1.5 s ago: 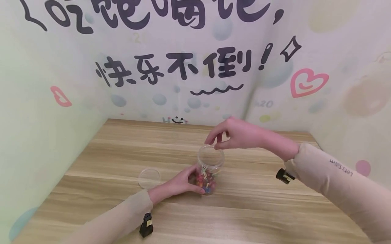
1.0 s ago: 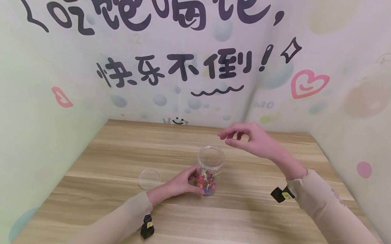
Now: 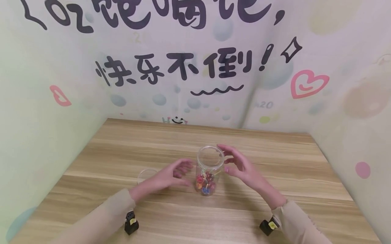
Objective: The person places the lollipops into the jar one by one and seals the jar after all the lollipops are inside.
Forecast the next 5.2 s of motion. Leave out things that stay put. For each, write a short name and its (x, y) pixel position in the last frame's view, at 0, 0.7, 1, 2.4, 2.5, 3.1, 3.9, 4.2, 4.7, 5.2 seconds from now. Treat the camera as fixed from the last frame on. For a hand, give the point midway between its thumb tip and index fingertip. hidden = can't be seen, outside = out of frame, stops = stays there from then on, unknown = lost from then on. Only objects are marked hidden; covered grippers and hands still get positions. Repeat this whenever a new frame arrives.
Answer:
clear round plastic lid: (148, 177) (148, 177) (148, 177) (149, 179) (148, 179) (148, 174) (146, 143) (147, 137) (158, 138) (170, 128)
left hand: (190, 171) (166, 164) (157, 163) (149, 178) (150, 178) (149, 174) (147, 142) (149, 136) (161, 137) (174, 127)
right hand: (220, 158) (212, 175) (209, 178) (205, 181) stops

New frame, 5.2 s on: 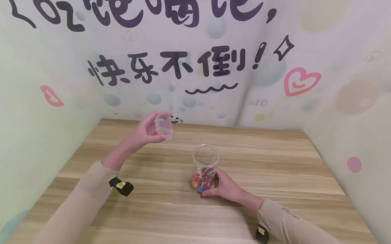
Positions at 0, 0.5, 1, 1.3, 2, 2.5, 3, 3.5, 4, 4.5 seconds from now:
clear round plastic lid: (164, 127) (171, 119) (181, 125) (187, 131) (200, 147) (205, 153) stops
left hand: (168, 126) (175, 119) (185, 126) (191, 132) (204, 147) (208, 153) (208, 156) (207, 156) (207, 156) (205, 153)

